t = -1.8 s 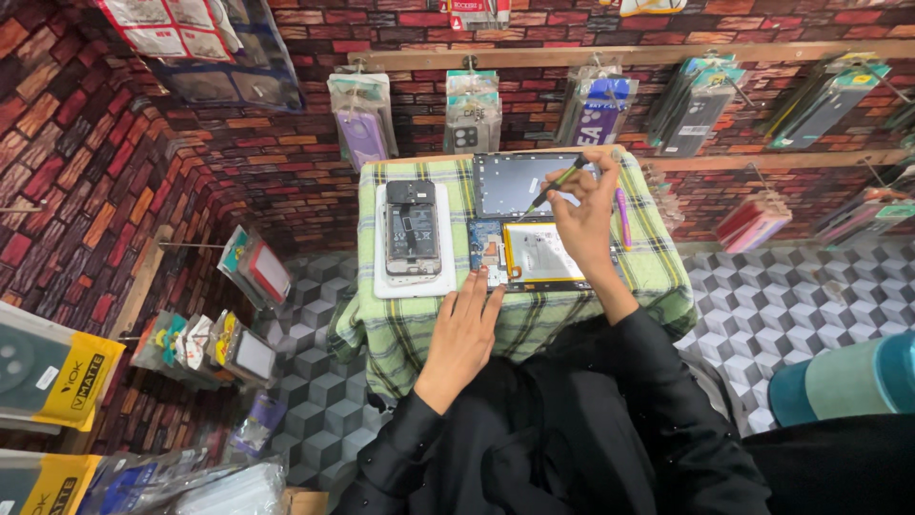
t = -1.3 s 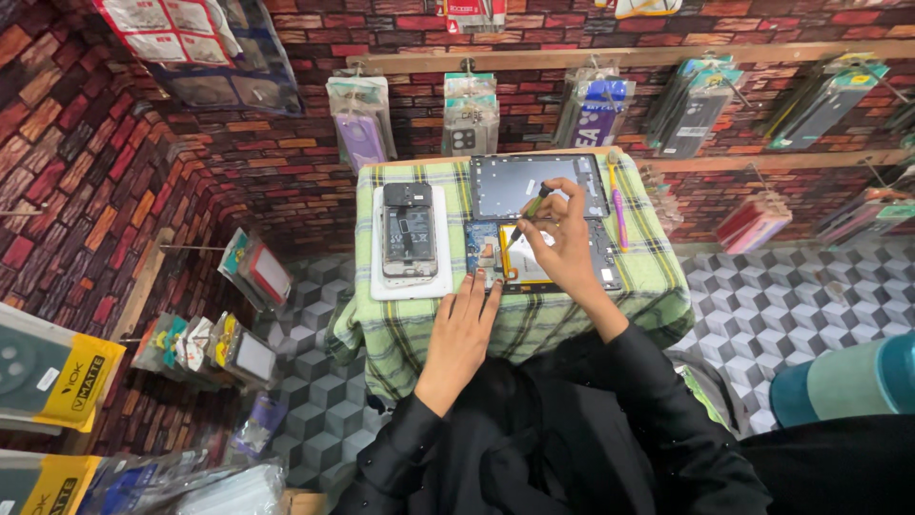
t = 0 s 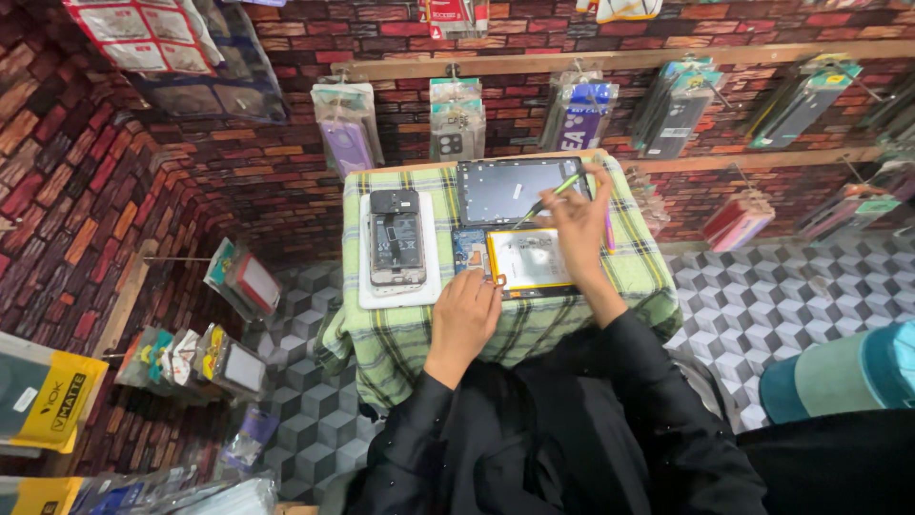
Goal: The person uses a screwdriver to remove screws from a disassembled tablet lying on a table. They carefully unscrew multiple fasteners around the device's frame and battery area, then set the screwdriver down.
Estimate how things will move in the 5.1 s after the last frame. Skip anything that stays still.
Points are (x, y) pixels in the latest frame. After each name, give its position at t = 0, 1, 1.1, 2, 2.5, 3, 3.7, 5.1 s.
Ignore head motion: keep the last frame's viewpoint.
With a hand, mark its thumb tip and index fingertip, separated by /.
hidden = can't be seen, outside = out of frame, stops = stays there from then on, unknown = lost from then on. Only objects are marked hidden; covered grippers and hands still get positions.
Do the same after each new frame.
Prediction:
green and black precision screwdriver: (552, 196) (633, 196) (641, 196) (649, 203) stops
small black plastic circuit board cover: (584, 238) (584, 238) (584, 238) (584, 238) (586, 236) (567, 191) (587, 230) (599, 245)
left hand: (503, 294)/(492, 287) (502, 280)/(495, 273) (505, 284)/(497, 267) (601, 287)/(599, 268) (602, 277)/(604, 257) (567, 218)/(571, 199) (577, 267)/(595, 243) (615, 297)/(620, 269)
right hand: (548, 199)/(586, 167) (621, 203)/(676, 173) (626, 200)/(684, 174) (634, 201)/(684, 184) (632, 200)/(681, 184) (635, 200)/(681, 185) stops

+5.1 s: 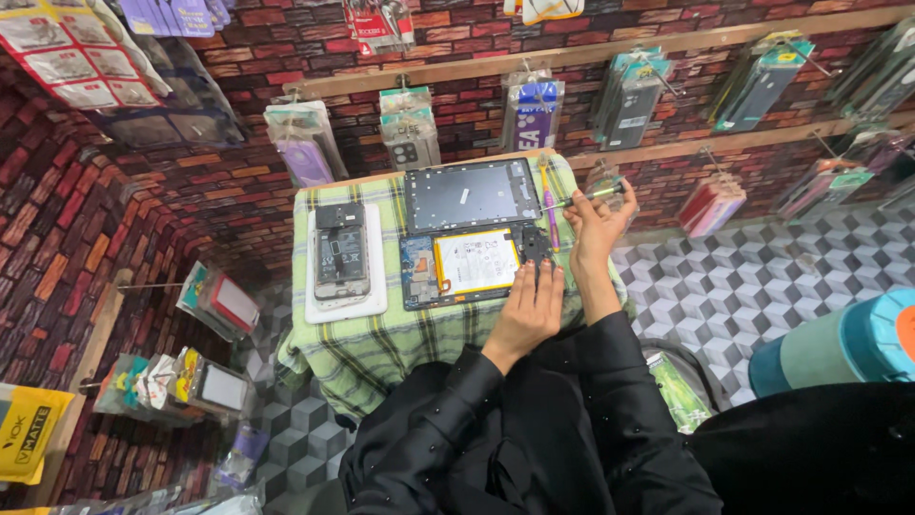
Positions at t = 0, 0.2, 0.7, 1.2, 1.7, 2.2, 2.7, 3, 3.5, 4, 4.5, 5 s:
left hand: (553, 293)/(554, 265) (549, 285)/(551, 258) (549, 289)/(548, 264) (547, 291)/(545, 276) (546, 282)/(539, 252) (539, 279)/(538, 258) (547, 305)/(539, 257) (548, 297)/(543, 256) (549, 298)/(544, 262) (544, 296)/(545, 274) (503, 298)/(495, 268) (438, 308)/(435, 287)

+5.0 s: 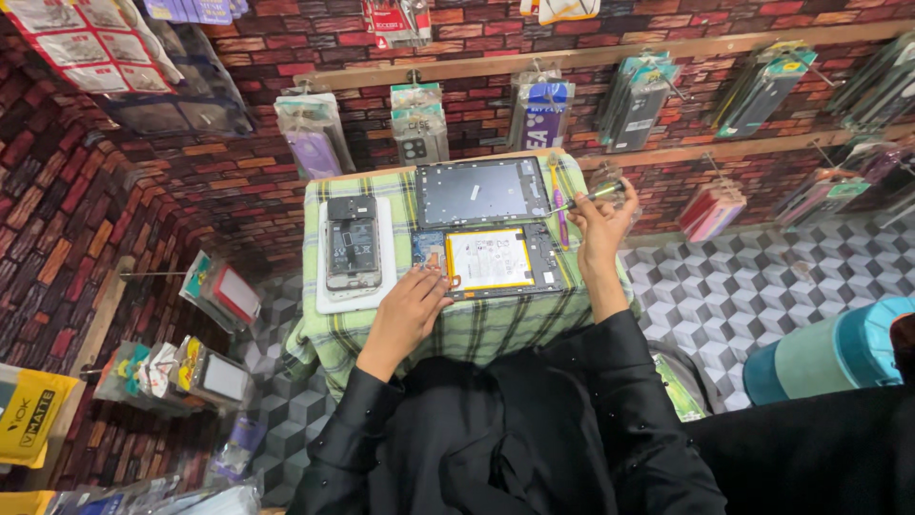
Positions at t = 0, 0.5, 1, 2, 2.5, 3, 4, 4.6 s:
green and black precision screwdriver: (590, 197) (587, 197) (589, 193) (553, 180) (540, 183) (548, 180) (573, 193) (571, 196)
left hand: (448, 302)/(445, 281) (450, 302)/(447, 290) (489, 289)/(484, 275) (534, 273)/(533, 255) stops
right hand: (581, 197)/(619, 178) (574, 199)/(617, 175) (578, 200)/(622, 178) (541, 190)/(583, 150) (531, 193)/(566, 150) (538, 191)/(578, 151) (556, 199)/(603, 167) (556, 200)/(602, 168)

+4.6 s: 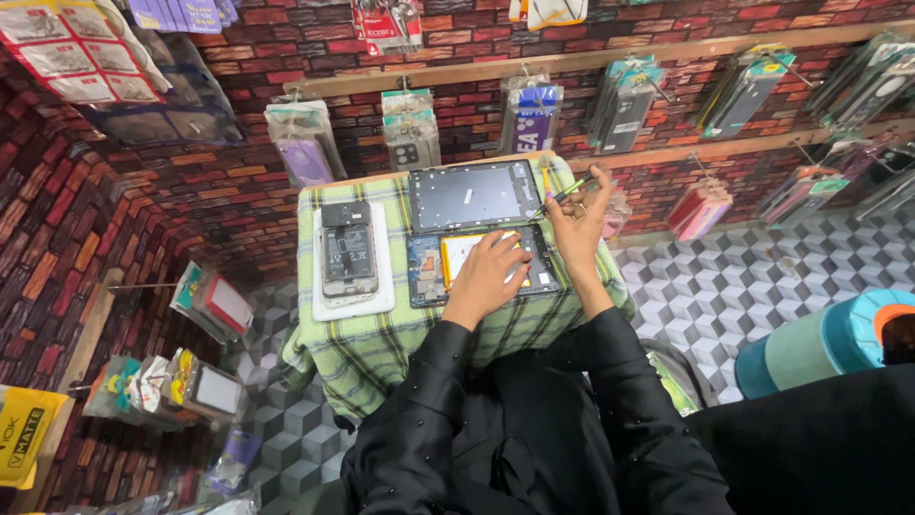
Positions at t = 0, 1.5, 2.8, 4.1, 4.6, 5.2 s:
left hand: (524, 270)/(527, 256) (525, 270)/(527, 255) (527, 270)/(526, 257) (528, 271)/(527, 256) (529, 271)/(527, 256) (518, 244)/(519, 233)

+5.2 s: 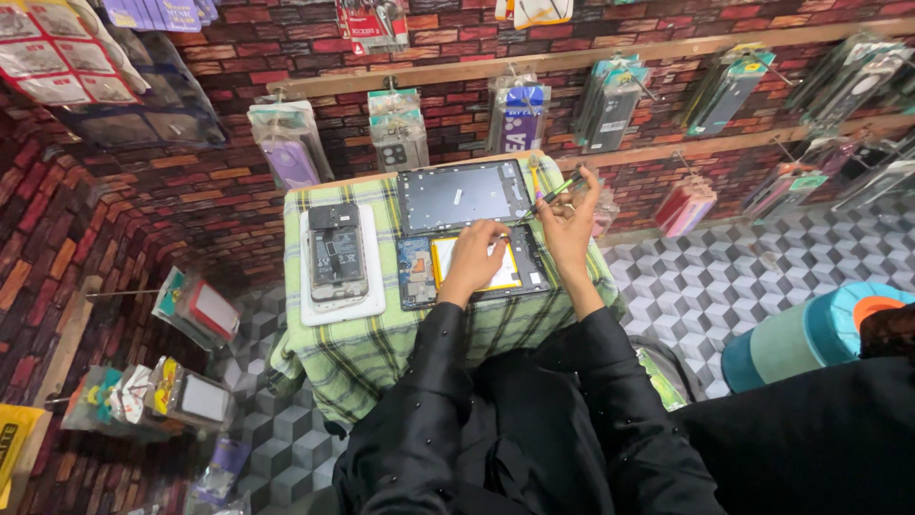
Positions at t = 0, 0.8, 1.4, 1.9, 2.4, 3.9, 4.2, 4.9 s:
green and black precision screwdriver: (552, 195) (546, 195) (545, 194) (542, 195) (544, 195) (541, 194) (540, 194) (516, 181)
right hand: (539, 202)/(582, 167) (537, 206)/(577, 168) (535, 207)/(575, 167) (531, 209)/(570, 168) (532, 209)/(574, 167) (531, 206)/(565, 167) (529, 206)/(561, 167) (515, 193)/(523, 151)

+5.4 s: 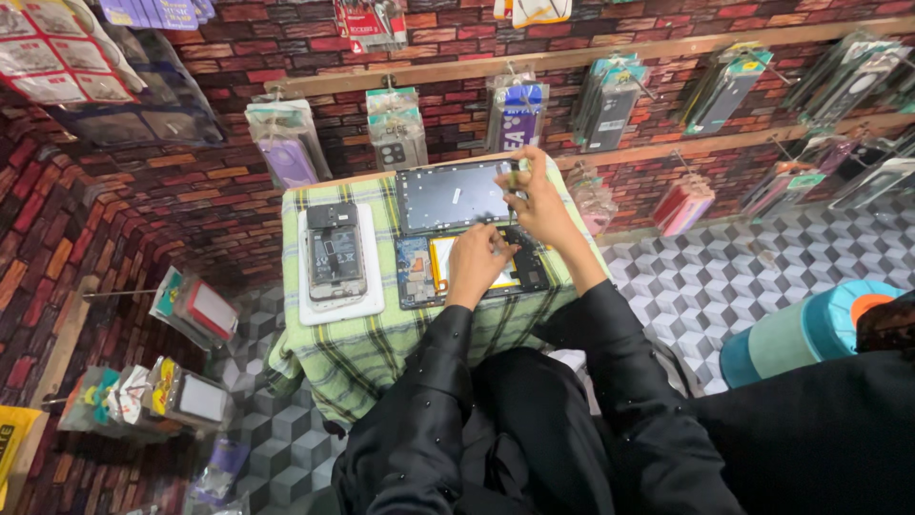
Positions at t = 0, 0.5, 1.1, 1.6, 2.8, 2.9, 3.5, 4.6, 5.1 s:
green and black precision screwdriver: (512, 187) (524, 179) (516, 183) (509, 165) (503, 175) (503, 175) (563, 190) (554, 194) (540, 194)
left hand: (517, 249)/(497, 249) (517, 249)/(505, 239) (514, 247)/(508, 231) (511, 241)/(506, 225) (508, 245)/(508, 239) (508, 245)/(507, 239) (510, 245)/(510, 230) stops
right hand: (508, 205)/(512, 158) (513, 194)/(533, 151) (507, 199)/(525, 151) (499, 181)/(526, 136) (494, 184)/(526, 149) (495, 184)/(527, 148) (549, 191)/(591, 162) (539, 194)/(579, 162) (530, 203)/(557, 163)

